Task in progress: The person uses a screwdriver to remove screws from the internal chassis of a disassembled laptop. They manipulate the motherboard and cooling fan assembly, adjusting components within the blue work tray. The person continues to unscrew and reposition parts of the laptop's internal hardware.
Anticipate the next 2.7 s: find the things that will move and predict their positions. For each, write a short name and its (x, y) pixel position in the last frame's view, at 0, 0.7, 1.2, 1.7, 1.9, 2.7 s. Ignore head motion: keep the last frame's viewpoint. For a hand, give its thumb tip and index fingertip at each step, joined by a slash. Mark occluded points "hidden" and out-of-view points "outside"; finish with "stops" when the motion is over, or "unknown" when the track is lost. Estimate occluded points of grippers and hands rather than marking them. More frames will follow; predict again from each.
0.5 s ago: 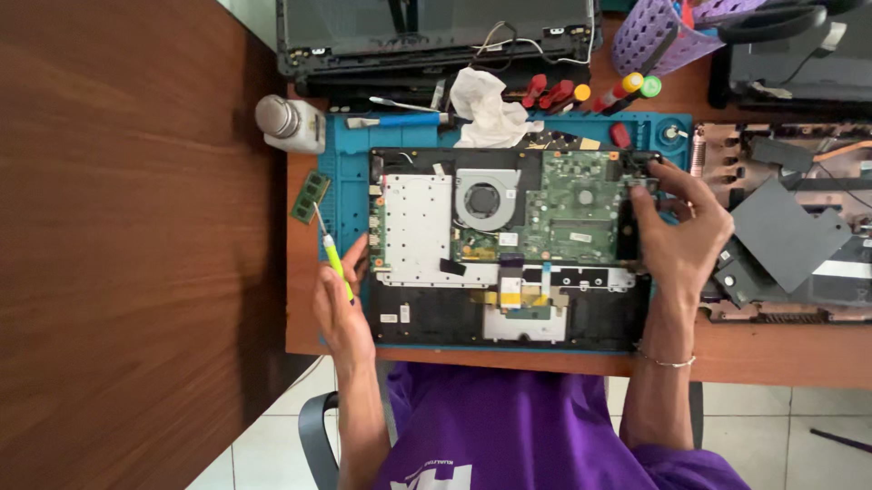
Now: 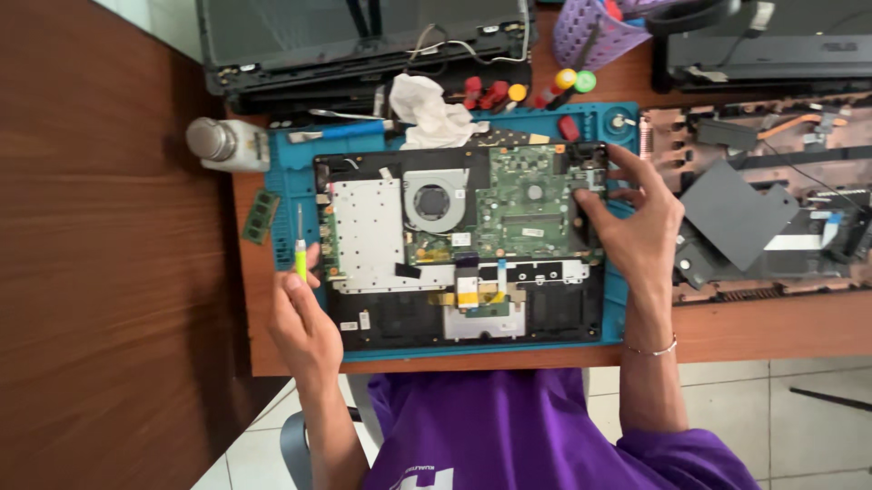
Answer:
yellow-green screwdriver: (301, 255) (389, 222) (304, 300) (311, 328) (312, 325) (325, 319)
left hand: (294, 279)/(315, 279) (386, 237)/(382, 233) (314, 307)/(305, 311) (322, 323)/(310, 324) (321, 323)/(310, 326) (417, 252)/(414, 241)
right hand: (580, 191)/(611, 146) (603, 192)/(614, 151) (598, 198)/(600, 175) (597, 196)/(596, 178) (597, 194)/(596, 180) (605, 197)/(609, 171)

